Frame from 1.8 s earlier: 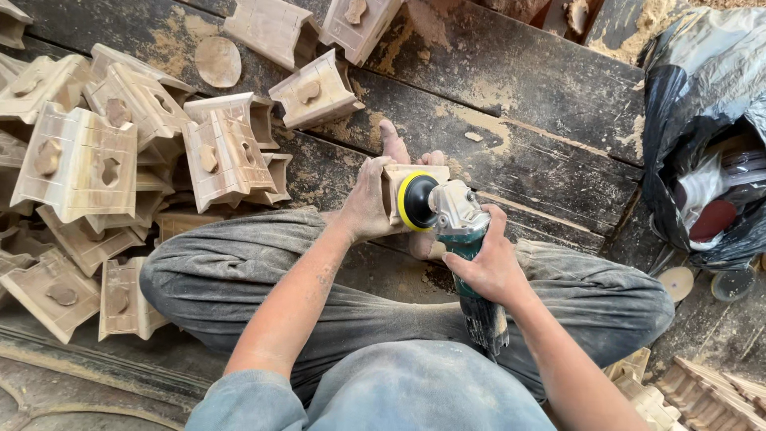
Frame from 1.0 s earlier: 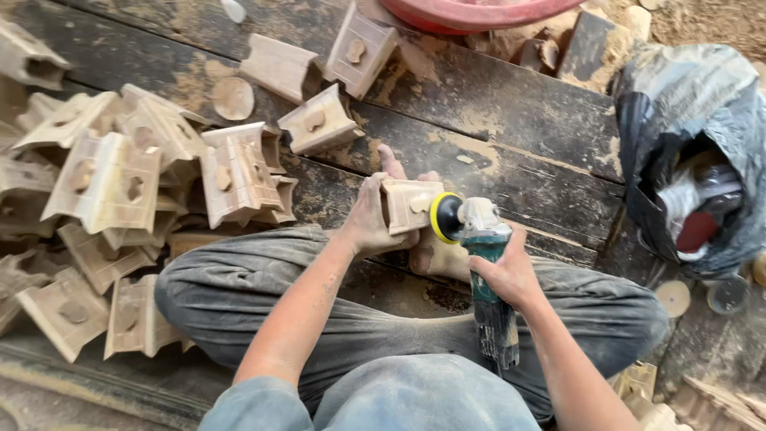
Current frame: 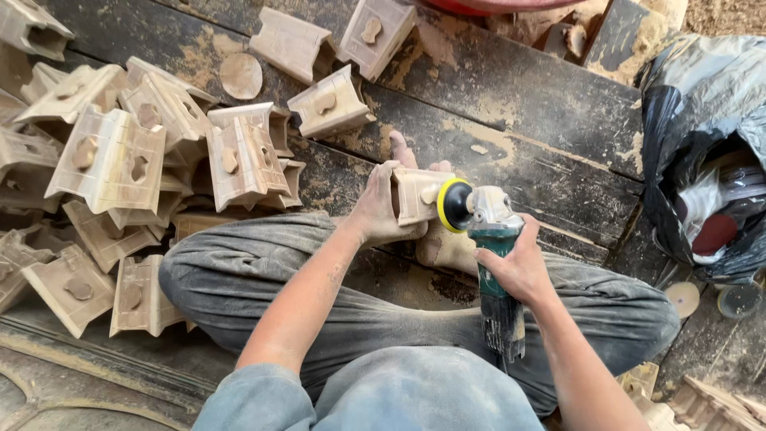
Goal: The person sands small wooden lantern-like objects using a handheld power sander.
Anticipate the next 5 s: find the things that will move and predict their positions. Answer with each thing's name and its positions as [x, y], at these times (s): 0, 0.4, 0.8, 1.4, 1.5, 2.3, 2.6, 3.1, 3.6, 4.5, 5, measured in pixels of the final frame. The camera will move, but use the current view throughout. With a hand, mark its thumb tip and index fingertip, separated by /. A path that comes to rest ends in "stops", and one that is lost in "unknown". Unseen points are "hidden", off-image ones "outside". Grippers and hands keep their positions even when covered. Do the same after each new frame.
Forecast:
teal power sander with yellow pad: [497, 254] [479, 250] [495, 249] [474, 250] [477, 249] [469, 255] [471, 254] [487, 255] [470, 257] [474, 252] [495, 253]
right hand: [472, 253]/[512, 217] [454, 254]/[491, 212] [475, 249]/[513, 213] [454, 254]/[488, 206] [457, 253]/[493, 208] [449, 255]/[482, 209] [451, 255]/[486, 209] [466, 250]/[505, 212] [449, 258]/[481, 210] [455, 257]/[487, 210] [473, 245]/[511, 212]

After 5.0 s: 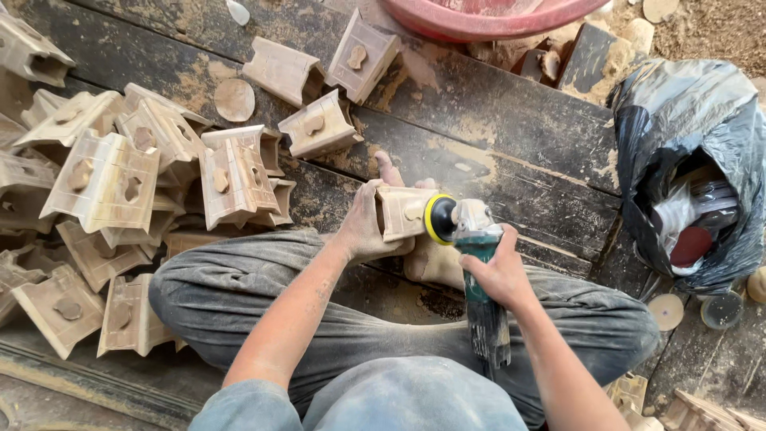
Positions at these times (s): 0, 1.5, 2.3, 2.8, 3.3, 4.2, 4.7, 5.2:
teal power sander with yellow pad: [480, 266] [503, 289] [520, 303] [517, 293] [523, 295] [526, 265] [519, 283] [510, 282]
carved wooden lantern piece: [407, 212] [408, 220] [377, 267] [412, 313] [393, 333] [553, 347] outside outside
left hand: [408, 239]/[387, 180] [407, 244]/[405, 187] [383, 301]/[348, 208] [351, 162]/[391, 207] [367, 355]/[375, 300] [502, 381]/[526, 311] outside outside
right hand: [459, 258]/[495, 227] [486, 282]/[528, 252] [505, 297]/[548, 269] [504, 297]/[548, 269] [506, 301]/[549, 271] [524, 272]/[540, 260] [511, 271]/[528, 261] [515, 273]/[526, 260]

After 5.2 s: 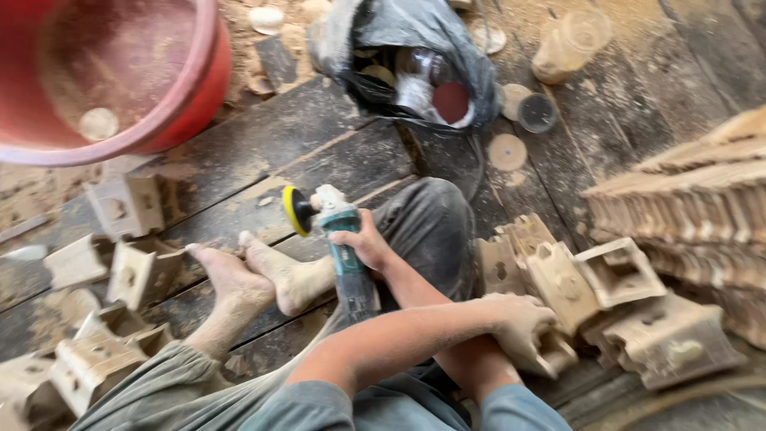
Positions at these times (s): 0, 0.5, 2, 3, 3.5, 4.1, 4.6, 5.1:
teal power sander with yellow pad: [346, 243] [363, 245] [339, 246] [339, 246] [339, 239] [298, 259] [267, 275] [273, 271]
carved wooden lantern piece: [541, 347] hidden [516, 346] [516, 346] hidden hidden hidden hidden
carved wooden lantern piece: [141, 274] [141, 274] [242, 280] [218, 265] [248, 263] [234, 267] [221, 272] [240, 269]
left hand: [551, 353]/[560, 333] [290, 240]/[288, 218] [248, 288]/[234, 249] [232, 266]/[208, 264] [257, 319]/[204, 262] [256, 293]/[202, 262] [250, 287]/[199, 262] [266, 289]/[216, 265]
right hand: [332, 236]/[348, 216] [350, 226]/[356, 213] [317, 240]/[330, 223] [323, 232]/[344, 212] [315, 236]/[323, 221] [270, 270]/[282, 214] [255, 294]/[259, 241] [259, 289]/[266, 236]

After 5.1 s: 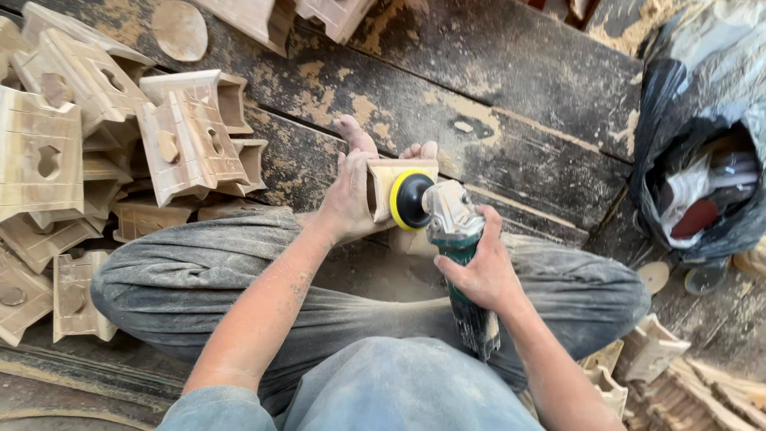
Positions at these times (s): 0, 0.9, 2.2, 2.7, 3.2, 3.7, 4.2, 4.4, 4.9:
teal power sander with yellow pad: [461, 254] [457, 263] [453, 267] [473, 264] [451, 262] [459, 263] [475, 265] [455, 268] [466, 264]
right hand: [437, 260]/[477, 209] [435, 267]/[471, 214] [434, 271]/[472, 217] [449, 258]/[492, 213] [429, 266]/[466, 214] [439, 266]/[477, 215] [450, 258]/[495, 216] [430, 269]/[469, 217] [444, 260]/[485, 214]

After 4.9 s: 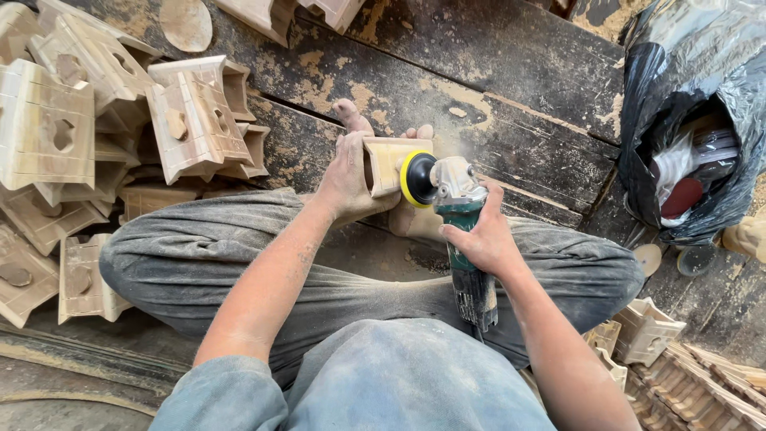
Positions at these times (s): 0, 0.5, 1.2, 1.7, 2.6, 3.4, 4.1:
teal power sander with yellow pad: [463, 231] [454, 232] [474, 230] [453, 230] [453, 230] [455, 234] [514, 250]
carved wooden lantern piece: [396, 166] [395, 170] [396, 170] [395, 169] [399, 171] [398, 175] [407, 190]
left hand: [397, 199]/[373, 137] [411, 205]/[381, 134] [403, 202]/[375, 139] [404, 200]/[382, 139] [410, 206]/[387, 135] [421, 203]/[393, 133] [404, 218]/[411, 152]
right hand: [442, 226]/[479, 183] [434, 233]/[470, 185] [456, 223]/[494, 185] [431, 235]/[463, 184] [437, 234]/[466, 183] [438, 234]/[467, 185] [496, 233]/[545, 209]

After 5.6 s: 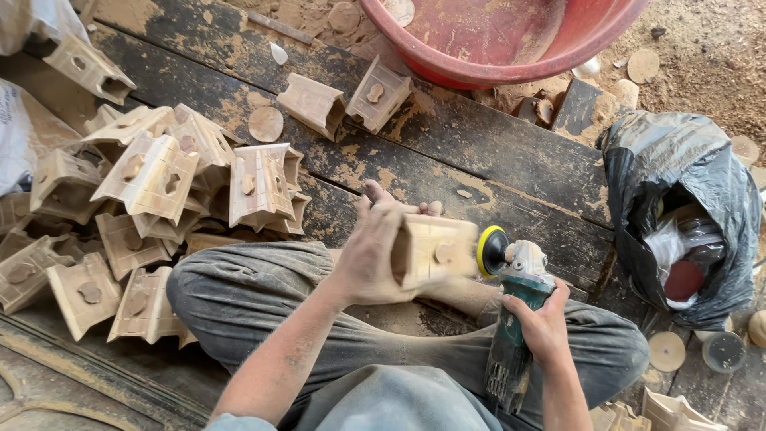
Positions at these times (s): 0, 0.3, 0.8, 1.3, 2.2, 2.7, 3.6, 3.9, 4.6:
teal power sander with yellow pad: [519, 311] [522, 312] [508, 308] [474, 297] [475, 305] [474, 299] [482, 299] [487, 301] [466, 287]
carved wooden lantern piece: [436, 251] [420, 246] [424, 235] [412, 233] stops
left hand: [419, 285]/[414, 215] [414, 264]/[427, 215] [417, 261]/[410, 211] [426, 262]/[403, 202] [424, 255]/[434, 219] [421, 256]/[437, 214] [413, 255]/[421, 218] [415, 255]/[398, 200] [428, 265]/[416, 215]
right hand: [508, 298]/[546, 277] [508, 297]/[547, 278] [493, 297]/[529, 271] [456, 291]/[488, 253] [460, 297]/[489, 261] [460, 298]/[489, 262] [469, 297]/[499, 258] [472, 294]/[506, 260] [448, 284]/[476, 247]

